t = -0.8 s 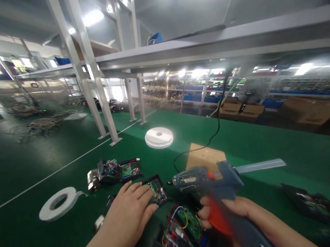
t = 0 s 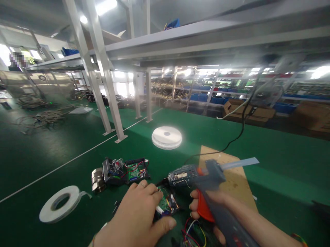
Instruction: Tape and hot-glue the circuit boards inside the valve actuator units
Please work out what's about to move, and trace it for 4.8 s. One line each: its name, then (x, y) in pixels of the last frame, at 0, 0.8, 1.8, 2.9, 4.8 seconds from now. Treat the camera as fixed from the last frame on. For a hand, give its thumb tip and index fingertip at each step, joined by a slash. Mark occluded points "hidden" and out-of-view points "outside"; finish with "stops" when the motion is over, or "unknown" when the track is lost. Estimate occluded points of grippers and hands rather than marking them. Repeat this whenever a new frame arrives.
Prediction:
blue-grey hot glue gun with red trigger: (209, 187) hidden (194, 187) (193, 191) (196, 196)
left hand: (173, 217)/(167, 203) (173, 218)/(170, 209) (166, 216)/(157, 216) (168, 217)/(157, 219) (166, 218)/(158, 219)

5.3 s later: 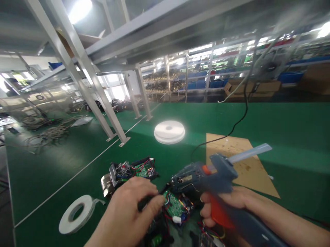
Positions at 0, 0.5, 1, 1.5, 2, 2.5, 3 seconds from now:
blue-grey hot glue gun with red trigger: (205, 175) (203, 162) (168, 158) stops
left hand: (159, 195)/(160, 192) (139, 166)/(144, 169) (130, 183)/(138, 185) stops

